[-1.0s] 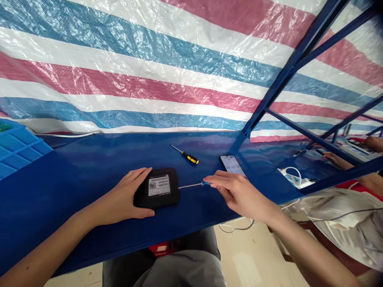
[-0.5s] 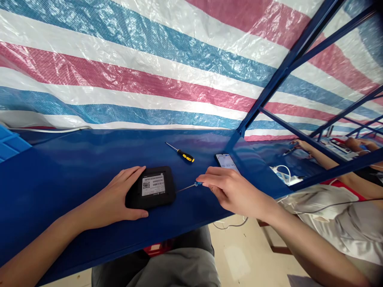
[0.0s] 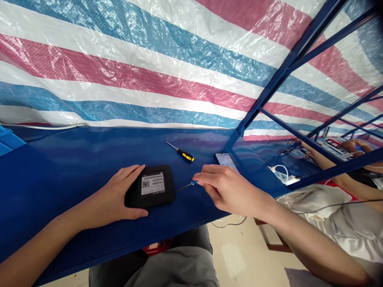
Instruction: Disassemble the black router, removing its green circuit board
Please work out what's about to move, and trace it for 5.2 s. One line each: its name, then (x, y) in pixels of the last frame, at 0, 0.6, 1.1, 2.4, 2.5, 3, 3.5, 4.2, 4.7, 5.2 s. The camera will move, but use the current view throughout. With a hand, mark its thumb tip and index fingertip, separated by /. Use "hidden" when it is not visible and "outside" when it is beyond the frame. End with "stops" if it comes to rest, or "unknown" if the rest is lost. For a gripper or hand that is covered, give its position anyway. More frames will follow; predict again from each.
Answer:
blue-handled screwdriver: (193, 183) (186, 184) hidden (190, 191) (189, 190) (181, 187) (186, 188) (187, 189) (188, 190) (184, 188)
right hand: (205, 182)/(196, 188) (193, 183)/(191, 188) (192, 189)/(190, 195) (188, 189)/(190, 198) (189, 189)/(189, 198) (187, 187)/(190, 191) (185, 186)/(192, 195) (187, 187)/(195, 196) (188, 189)/(194, 198) unknown

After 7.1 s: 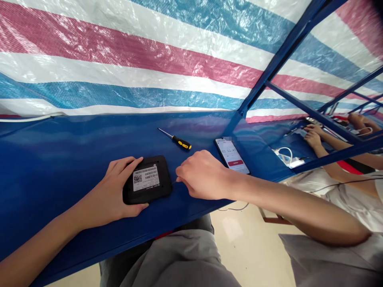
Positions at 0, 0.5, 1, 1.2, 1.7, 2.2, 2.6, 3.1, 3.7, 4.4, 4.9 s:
blue-handled screwdriver: (178, 180) (178, 179) (178, 179) (178, 178) (186, 167) (186, 176) (187, 176) (188, 176) (187, 179) stops

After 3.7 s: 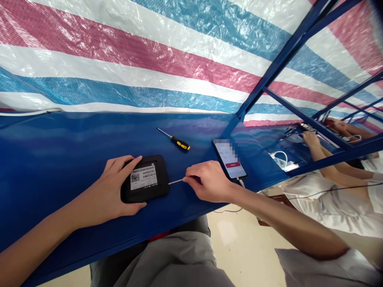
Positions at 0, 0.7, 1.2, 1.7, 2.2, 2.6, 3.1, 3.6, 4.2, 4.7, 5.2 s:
blue-handled screwdriver: (185, 179) (185, 182) (185, 182) (185, 183) (186, 184) (186, 186) (186, 181) (185, 181) (182, 182) (179, 179) (176, 176)
right hand: (186, 178)/(191, 186) (183, 181)/(190, 190) (182, 181)/(192, 191) (181, 182)/(191, 191) (186, 183)/(196, 192) (186, 185)/(193, 196) (188, 181)/(195, 191) stops

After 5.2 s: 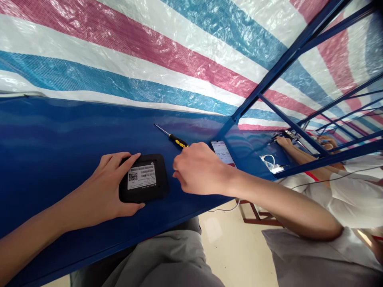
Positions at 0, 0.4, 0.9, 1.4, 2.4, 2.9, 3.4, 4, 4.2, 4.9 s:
black router with white label: (143, 179) (143, 178) (144, 178) (141, 179) (140, 179) (140, 179) (141, 179) (141, 179) (139, 179) (135, 180)
blue-handled screwdriver: (175, 175) (181, 176) (180, 176) (182, 178) (182, 180) (183, 181) (175, 176) (179, 178) (179, 179) (188, 182)
left hand: (142, 197)/(141, 155) (139, 199)/(140, 155) (144, 196)/(141, 155) (144, 198)/(140, 154) (142, 198)/(140, 155) (142, 198)/(138, 156) (142, 198)/(138, 156) (143, 198)/(140, 156) (140, 197)/(138, 156) (136, 198)/(132, 153)
right hand: (179, 174)/(183, 177) (181, 174)/(193, 182) (180, 174)/(191, 181) (180, 177)/(191, 185) (180, 179)/(191, 188) (181, 180)/(190, 190) (180, 172)/(186, 176) (177, 176)/(190, 185) (177, 178)/(189, 186) (192, 185)/(197, 194)

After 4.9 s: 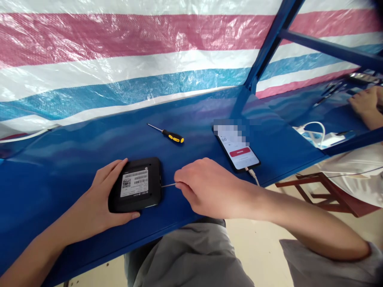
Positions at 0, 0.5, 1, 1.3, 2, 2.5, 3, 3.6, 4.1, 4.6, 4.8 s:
black router with white label: (135, 185) (132, 185) (133, 185) (135, 184) (138, 184) (145, 182) (146, 181) stops
blue-handled screwdriver: (178, 184) (180, 178) (176, 176) (177, 176) (177, 176) (179, 178) (183, 179) (170, 180) (184, 178) (181, 180) (179, 181)
left hand: (139, 202)/(128, 160) (137, 200)/(128, 160) (137, 200)/(128, 161) (138, 202)/(129, 161) (142, 200)/(131, 159) (146, 203)/(137, 159) (148, 200)/(137, 159) (148, 199)/(137, 159) (150, 197)/(138, 159) (150, 196)/(138, 157) (151, 199)/(139, 157)
right hand: (185, 187)/(190, 198) (170, 183)/(181, 196) (162, 183)/(173, 194) (161, 182)/(176, 194) (161, 184)/(169, 191) (163, 182)/(175, 191) (165, 191)/(178, 196) (159, 191)/(170, 196) (192, 178)/(193, 187) (178, 185)/(178, 196) (184, 183)/(192, 191)

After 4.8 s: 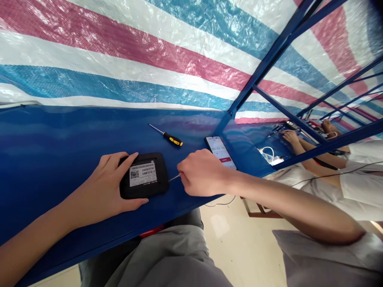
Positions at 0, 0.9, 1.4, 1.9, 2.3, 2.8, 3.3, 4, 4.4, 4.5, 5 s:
blue-handled screwdriver: (181, 175) (180, 183) (179, 184) (179, 185) (180, 185) (180, 182) (182, 183) (181, 181) stops
left hand: (144, 195)/(139, 153) (145, 197)/(140, 156) (145, 196)/(141, 155) (144, 200)/(143, 156) (146, 198)/(143, 156) (149, 199)/(140, 154) (129, 212)/(128, 155) (125, 195)/(122, 152) (142, 199)/(132, 152) (145, 203)/(137, 153) (145, 199)/(141, 155)
right hand: (185, 178)/(191, 185) (178, 183)/(186, 191) (176, 183)/(185, 192) (176, 184)/(186, 194) (177, 184)/(186, 193) (180, 183)/(191, 192) (180, 183)/(192, 191) (179, 180)/(187, 189) (179, 180)/(187, 189) (179, 180)/(188, 189) (177, 178)/(190, 185)

